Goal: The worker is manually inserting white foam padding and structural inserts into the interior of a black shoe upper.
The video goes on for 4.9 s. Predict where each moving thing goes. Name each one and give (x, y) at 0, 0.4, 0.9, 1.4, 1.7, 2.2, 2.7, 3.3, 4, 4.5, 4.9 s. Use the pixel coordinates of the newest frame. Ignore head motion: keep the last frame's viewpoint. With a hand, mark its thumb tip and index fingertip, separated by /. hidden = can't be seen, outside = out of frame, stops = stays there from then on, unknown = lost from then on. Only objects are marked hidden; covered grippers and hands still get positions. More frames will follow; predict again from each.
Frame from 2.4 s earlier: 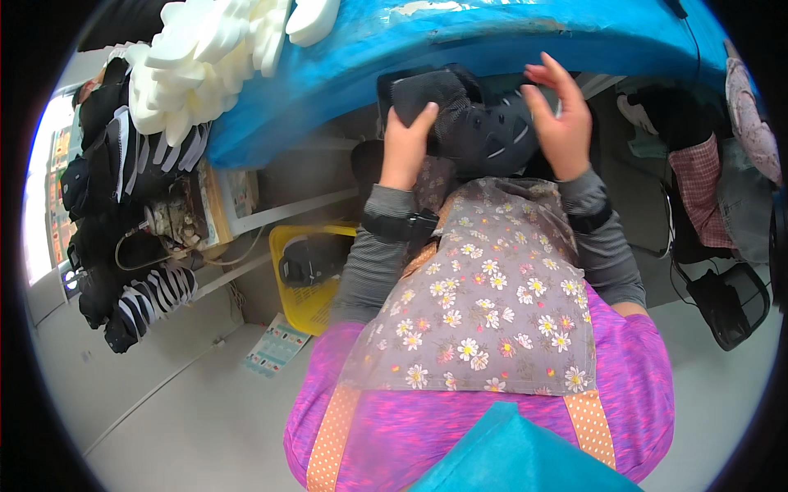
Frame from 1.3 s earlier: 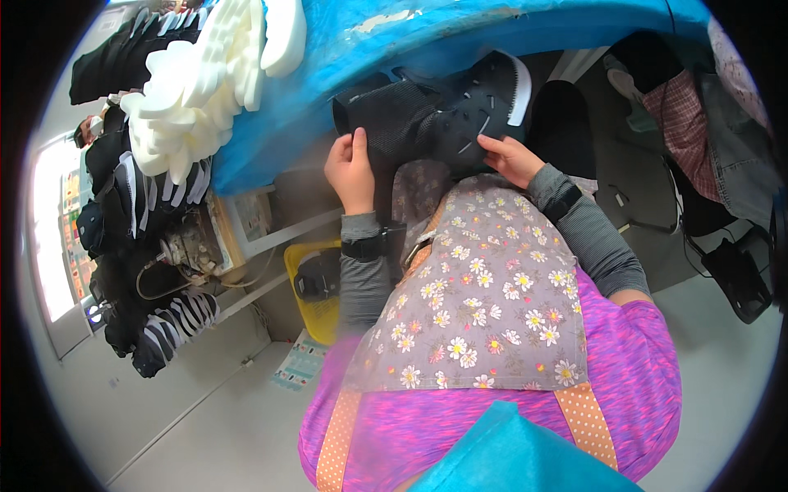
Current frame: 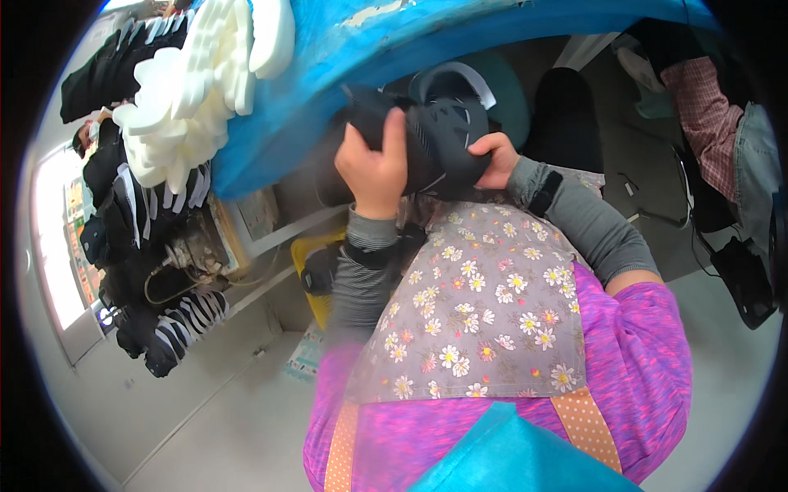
black shoe upper: (428, 141) (449, 138) (447, 138) (450, 140) (458, 142) (450, 136) (451, 134) (449, 134) (452, 135) (448, 139) (439, 133)
left hand: (394, 109)/(386, 107) (417, 71)/(401, 88) (419, 68)/(400, 86) (418, 77)/(403, 95) (427, 83)/(419, 86) (404, 70)/(399, 95) (411, 72)/(409, 93) (404, 73)/(401, 96) (400, 71)/(400, 94) (401, 78)/(405, 92) (373, 90)/(385, 98)
right hand: (474, 144)/(440, 135) (485, 129)/(456, 126) (496, 127)/(452, 127) (489, 134)/(455, 130) (494, 124)/(460, 125) (464, 147)/(444, 140) (464, 145)/(447, 132) (464, 147)/(447, 134) (467, 148)/(448, 130) stops

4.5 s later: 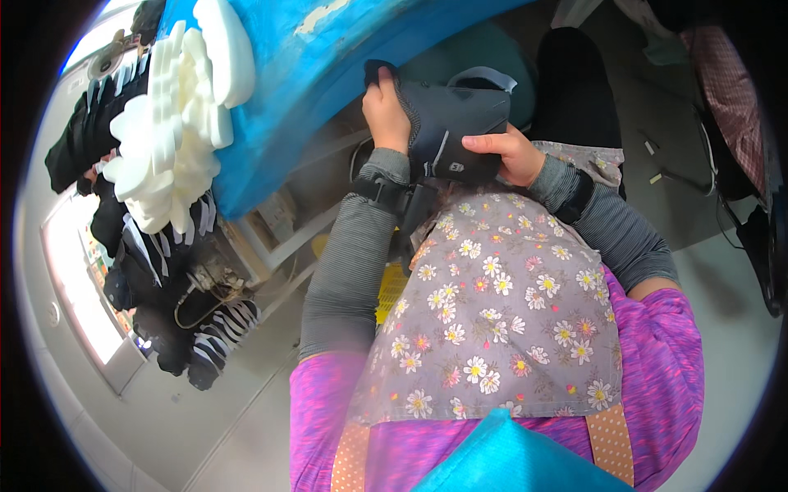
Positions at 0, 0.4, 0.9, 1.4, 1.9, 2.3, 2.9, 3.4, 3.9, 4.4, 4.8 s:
black shoe upper: (448, 127) (436, 124) (431, 124) (424, 130) (444, 117) (451, 122) (451, 129) (450, 128) (452, 130) (451, 125) (457, 128)
left hand: (385, 68)/(395, 80) (356, 89)/(371, 95) (354, 109)/(344, 114) (357, 128)/(350, 146) (376, 75)/(377, 92) (392, 68)/(394, 84) (398, 75)/(397, 86) (399, 73)/(395, 74) (401, 69)/(398, 81) (383, 68)/(394, 82) (394, 65)/(403, 79)
right hand: (467, 140)/(446, 120) (468, 134)/(451, 115) (474, 123)/(461, 104) (467, 163)/(456, 139) (464, 151)/(450, 133) (472, 151)/(454, 135) (469, 151)/(452, 138) (465, 153)/(446, 137) (468, 157)/(447, 138) (471, 152)/(451, 134) (476, 152)/(455, 137)

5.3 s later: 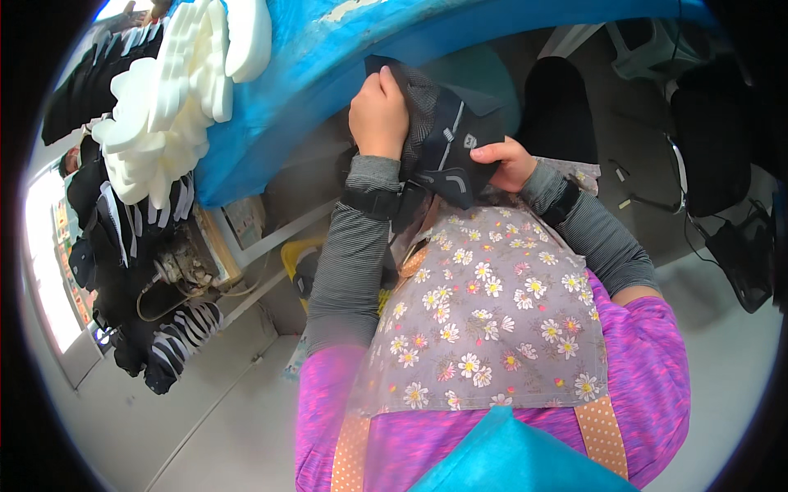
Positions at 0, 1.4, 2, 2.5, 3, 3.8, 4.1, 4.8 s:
black shoe upper: (448, 135) (446, 140) (421, 126) (420, 133) (418, 130) (416, 142) (416, 144) (421, 130)
left hand: (386, 70)/(389, 89) (379, 77)/(389, 88) (341, 95)/(355, 114) (372, 163)/(387, 154) (361, 127)/(357, 126) (351, 182)/(351, 157) (352, 192)/(358, 182) (402, 170)/(377, 136)
right hand: (473, 151)/(450, 137) (470, 152)/(445, 142) (459, 161)/(448, 144) (464, 156)/(454, 144) (463, 157)/(452, 143) (472, 156)/(458, 141) (472, 156)/(457, 140) (465, 155)/(455, 141)

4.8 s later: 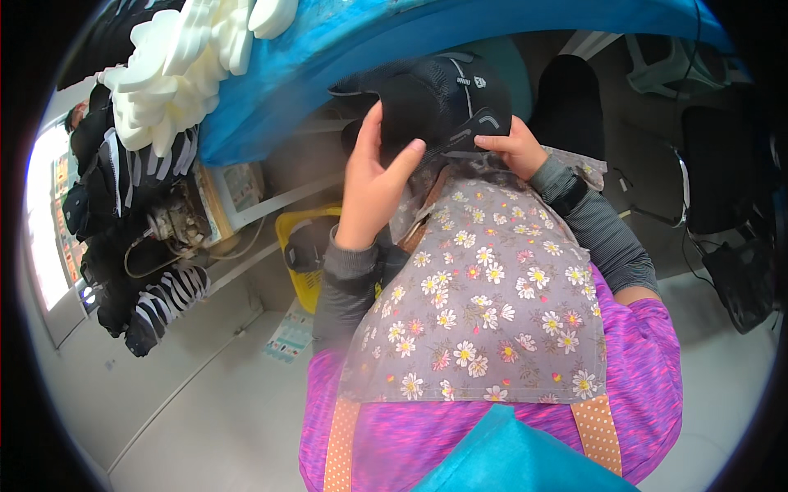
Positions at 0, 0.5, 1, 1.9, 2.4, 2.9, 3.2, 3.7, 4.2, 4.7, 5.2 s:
black shoe upper: (438, 108) (448, 111) (455, 110) (467, 110) (454, 103) (463, 111) (448, 107) (445, 103) (438, 105) (463, 99) (461, 100)
left hand: (415, 142)/(394, 107) (394, 82)/(382, 73) (422, 67)/(418, 65) (434, 62)/(425, 65) (408, 53)/(399, 46) (426, 65)/(416, 62) (392, 81)/(404, 80) (386, 75)/(383, 75) (384, 79)/(386, 86) (424, 53)/(409, 62) (418, 57)/(405, 67)
right hand: (477, 141)/(469, 127) (489, 137)/(467, 118) (496, 130)/(476, 121) (495, 131)/(476, 119) (501, 114)/(479, 108) (499, 114)/(480, 110) (500, 109)/(480, 101) (492, 107)/(475, 102) (486, 109)/(471, 104) (497, 110)/(475, 110) (494, 117)/(465, 117)

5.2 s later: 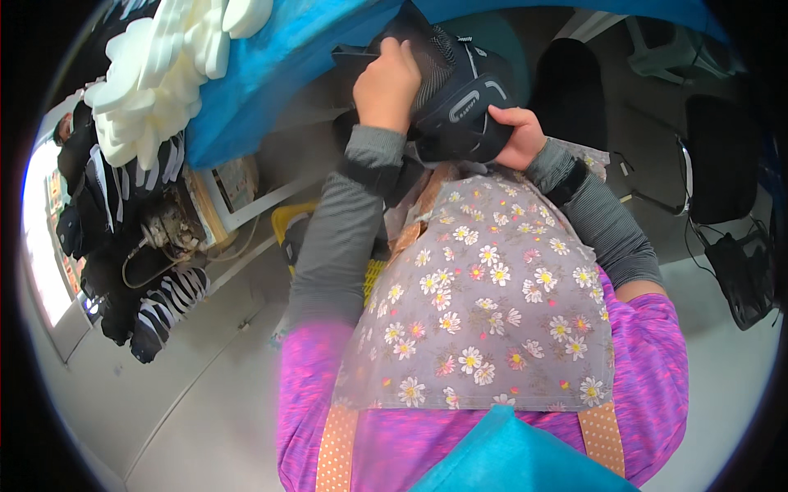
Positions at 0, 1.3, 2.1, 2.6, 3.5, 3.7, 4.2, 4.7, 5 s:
right hand: (491, 105)/(461, 106) (498, 94)/(465, 93) (497, 92)/(468, 91) (488, 98)/(464, 95) (491, 98)/(464, 99) (491, 97)/(464, 99) (496, 93)/(466, 93) stops

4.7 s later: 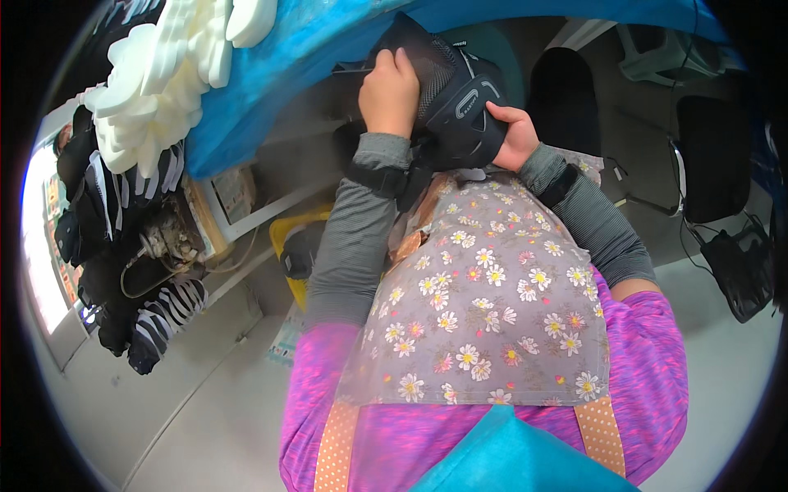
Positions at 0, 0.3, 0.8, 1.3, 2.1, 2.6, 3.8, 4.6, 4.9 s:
black shoe upper: (453, 98) (457, 97) (454, 96) (461, 97) (471, 91) (567, 53) (504, 151) (493, 142) (504, 157)
left hand: (404, 51)/(396, 67) (411, 48)/(403, 60) (405, 49)/(398, 65) (412, 55)/(405, 68) (317, 3)/(302, 62) outside/(248, 12) (389, 41)/(363, 47) (387, 38)/(366, 54) (429, 47)/(391, 56)
right hand: (490, 102)/(459, 102) (492, 98)/(462, 99) (494, 98)/(463, 98) (504, 93)/(470, 94) (619, 183)/(503, 62) (737, 136)/outside (653, 139)/(577, 75) (555, 118)/(480, 108) (546, 111)/(473, 104)

